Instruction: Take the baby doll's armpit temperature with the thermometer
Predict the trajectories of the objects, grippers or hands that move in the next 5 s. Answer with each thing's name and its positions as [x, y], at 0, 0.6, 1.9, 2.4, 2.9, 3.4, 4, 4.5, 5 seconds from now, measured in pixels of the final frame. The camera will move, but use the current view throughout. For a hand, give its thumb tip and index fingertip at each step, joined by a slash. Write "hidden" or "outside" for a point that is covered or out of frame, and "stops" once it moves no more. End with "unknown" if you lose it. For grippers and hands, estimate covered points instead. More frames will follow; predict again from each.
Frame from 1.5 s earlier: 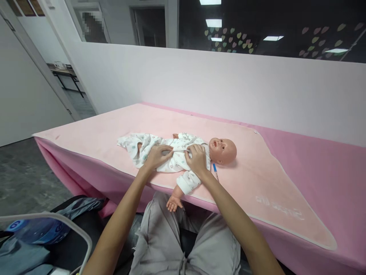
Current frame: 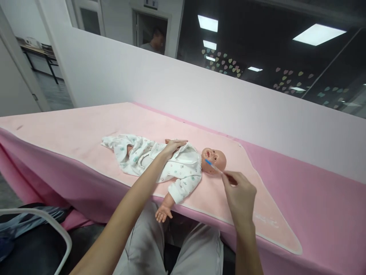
left hand: [187, 144]/[188, 142] [189, 147]/[189, 148] [185, 143]/[176, 146] stops
right hand: [224, 174]/[221, 175] [189, 146]/[187, 148] [219, 150]/[214, 147] [223, 152]/[212, 153] [226, 152]/[216, 153] [229, 154]/[219, 152] [233, 155]/[223, 152] [225, 153]/[214, 152] [226, 154]/[216, 152]

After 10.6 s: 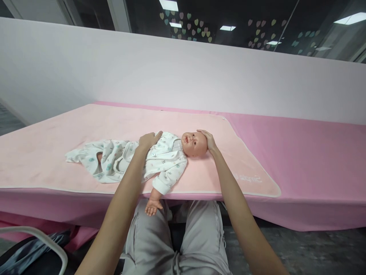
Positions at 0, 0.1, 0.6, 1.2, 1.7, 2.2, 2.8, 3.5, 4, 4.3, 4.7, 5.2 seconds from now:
glass thermometer with blue end: hidden hidden hidden hidden hidden hidden [169, 121] [163, 125] [161, 129] stops
left hand: [162, 132]/[156, 138] [162, 132]/[156, 138] [162, 132]/[156, 138] [161, 133]/[156, 136] [173, 149]/[174, 143] [161, 133]/[162, 132] [162, 134]/[165, 132] [149, 126]/[152, 126] [145, 126]/[147, 131] [143, 125]/[146, 134] [144, 125]/[146, 134] [148, 127]/[148, 137]
right hand: [201, 131]/[199, 131] [201, 131]/[199, 131] [202, 132]/[201, 135] [201, 131]/[201, 135] [203, 129]/[201, 130] [170, 140]/[169, 140] [180, 115]/[179, 120] [176, 127]/[176, 126] [177, 130]/[175, 132] [175, 129]/[172, 130] [174, 128]/[179, 134] [175, 125]/[174, 130]

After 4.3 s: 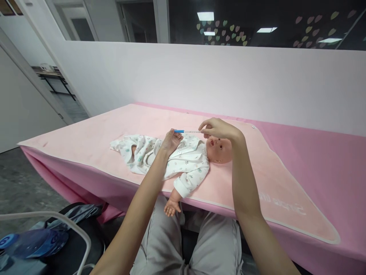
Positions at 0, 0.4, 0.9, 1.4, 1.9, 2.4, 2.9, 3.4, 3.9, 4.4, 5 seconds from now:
glass thermometer with blue end: [188, 131] [188, 131] [188, 131] [204, 128] [220, 177] hidden hidden hidden hidden hidden hidden
left hand: [173, 125]/[174, 134] [173, 125]/[174, 134] [176, 127]/[175, 137] [183, 127]/[184, 140] [197, 149]/[198, 148] [194, 146]/[196, 146] [193, 145]/[195, 144] [194, 144]/[195, 147] [193, 149]/[196, 147] [193, 148]/[194, 148] [192, 144]/[194, 142]
right hand: [203, 133]/[199, 133] [202, 131]/[206, 137] [203, 128]/[201, 133] [219, 119]/[215, 126] [227, 183]/[225, 183] [199, 153]/[196, 154] [195, 152]/[192, 148] [196, 148]/[193, 147] [196, 148]/[195, 144] [197, 148]/[194, 146] [198, 149]/[192, 144]

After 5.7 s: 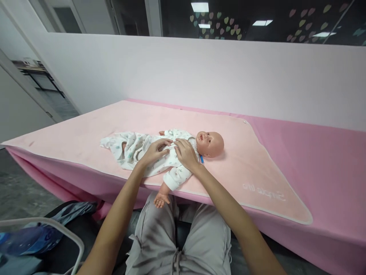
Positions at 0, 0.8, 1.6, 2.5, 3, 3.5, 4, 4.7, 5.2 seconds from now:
left hand: [170, 151]/[171, 148] [168, 149]/[169, 150] [155, 157]/[158, 151] [156, 154]/[157, 152] stops
right hand: [175, 147]/[172, 144] [175, 146]/[174, 147] [158, 151]/[157, 152] stops

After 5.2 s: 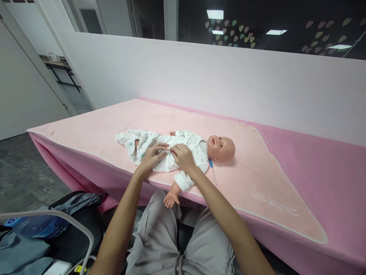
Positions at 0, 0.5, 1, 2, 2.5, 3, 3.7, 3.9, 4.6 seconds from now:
glass thermometer with blue end: [213, 170] [213, 170] [213, 170] [215, 173] [232, 182] [236, 173] [224, 164] [239, 161] [224, 178]
left hand: [167, 152]/[169, 152] [167, 151]/[170, 152] [167, 151]/[168, 150] [165, 151]/[168, 149] [165, 150]/[168, 149] [165, 151]/[168, 150] [164, 151]/[167, 150] [164, 151]/[167, 149] [167, 145]/[170, 144]
right hand: [170, 151]/[169, 152] [171, 150]/[170, 151] [172, 149]/[170, 150] [220, 180]/[218, 175] [238, 171]/[237, 170] [238, 164]/[231, 172] [223, 144]/[212, 161] [224, 149]/[220, 148] [223, 177]/[220, 177]

